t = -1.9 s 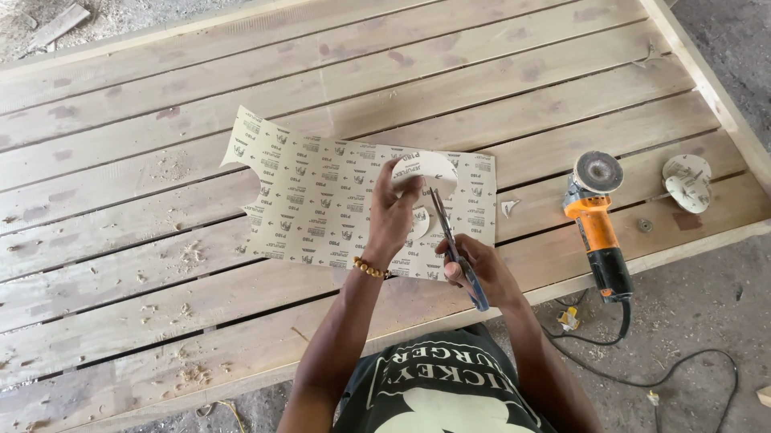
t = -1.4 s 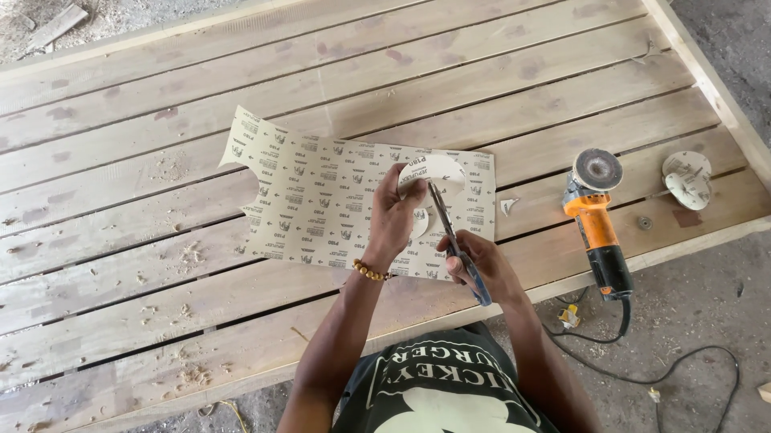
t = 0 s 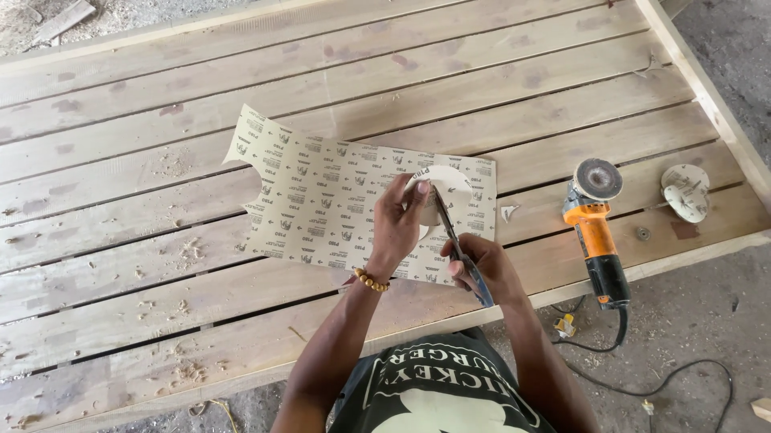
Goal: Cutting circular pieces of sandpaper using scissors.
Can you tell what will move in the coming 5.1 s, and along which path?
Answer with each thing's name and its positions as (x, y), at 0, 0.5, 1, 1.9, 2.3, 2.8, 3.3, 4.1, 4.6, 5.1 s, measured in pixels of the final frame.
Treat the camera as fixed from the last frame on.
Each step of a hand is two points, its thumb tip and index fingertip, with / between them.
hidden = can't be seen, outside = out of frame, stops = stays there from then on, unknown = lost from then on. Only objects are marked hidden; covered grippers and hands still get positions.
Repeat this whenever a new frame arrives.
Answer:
blue-handled scissors: (459, 249) (459, 252) (476, 264) (456, 246) (457, 243) (459, 242) (466, 240) (465, 249) (458, 244) (460, 239)
round sandpaper disc: (440, 192) (440, 195) (414, 184) (435, 184) (437, 186) (438, 190) (447, 187) (433, 182) (430, 178) (437, 184)
left hand: (423, 183)/(430, 186) (427, 189)/(430, 188) (412, 172)/(398, 168) (417, 171)/(423, 177) (418, 177)/(426, 185) (424, 182)/(430, 182) (420, 177)/(424, 174) (418, 174)/(413, 169) (419, 169)/(421, 174) (417, 172)/(427, 188)
right hand: (446, 266)/(448, 259) (438, 269)/(444, 262) (477, 289)/(455, 281) (439, 262)/(441, 249) (438, 259)/(443, 249) (438, 258)/(445, 252) (454, 253)/(449, 246) (447, 264)/(448, 254) (442, 257)/(442, 245) (438, 253)/(444, 243)

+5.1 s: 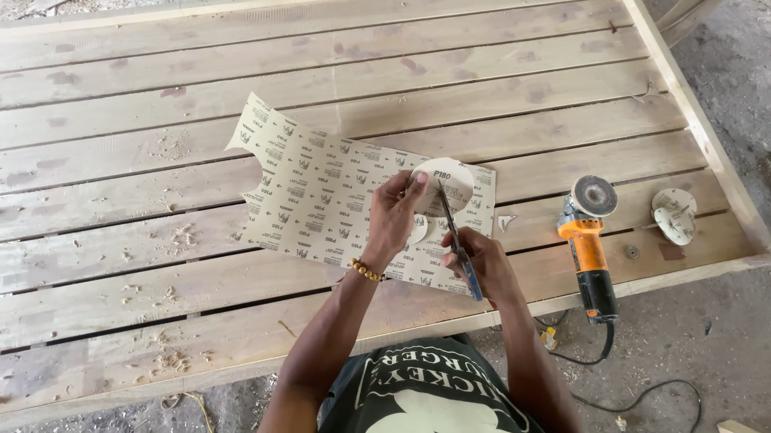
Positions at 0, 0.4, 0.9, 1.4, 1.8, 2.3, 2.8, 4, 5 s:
round sandpaper disc: (442, 188) (441, 191) (412, 173) (432, 179) (433, 180) (432, 181) (440, 188) (446, 189) (424, 186)
left hand: (424, 175)/(431, 191) (422, 177)/(431, 190) (413, 172)/(397, 163) (433, 178)/(422, 163) (417, 170)/(424, 171) (410, 170)/(422, 175) (415, 177)/(425, 187) (429, 177)/(432, 175) (427, 173)/(413, 167)
right hand: (437, 257)/(442, 247) (436, 262)/(445, 252) (443, 269)/(441, 253) (444, 261)/(440, 246) (442, 255)/(440, 247) (440, 254)/(439, 247) (433, 253)/(440, 246) (448, 256)/(447, 250) (445, 270)/(442, 261)

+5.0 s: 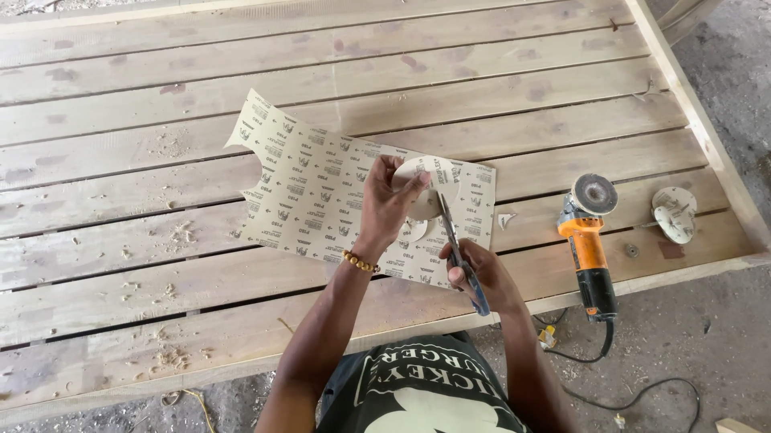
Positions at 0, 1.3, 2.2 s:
blue-handled scissors: (459, 254) (455, 258) (655, 295)
round sandpaper disc: (425, 185) (424, 193) (636, 232)
left hand: (429, 173)/(414, 166) (409, 177)/(414, 178) (394, 259)/(387, 236)
right hand: (446, 270)/(443, 260) (441, 269)/(441, 261) (655, 276)/(660, 278)

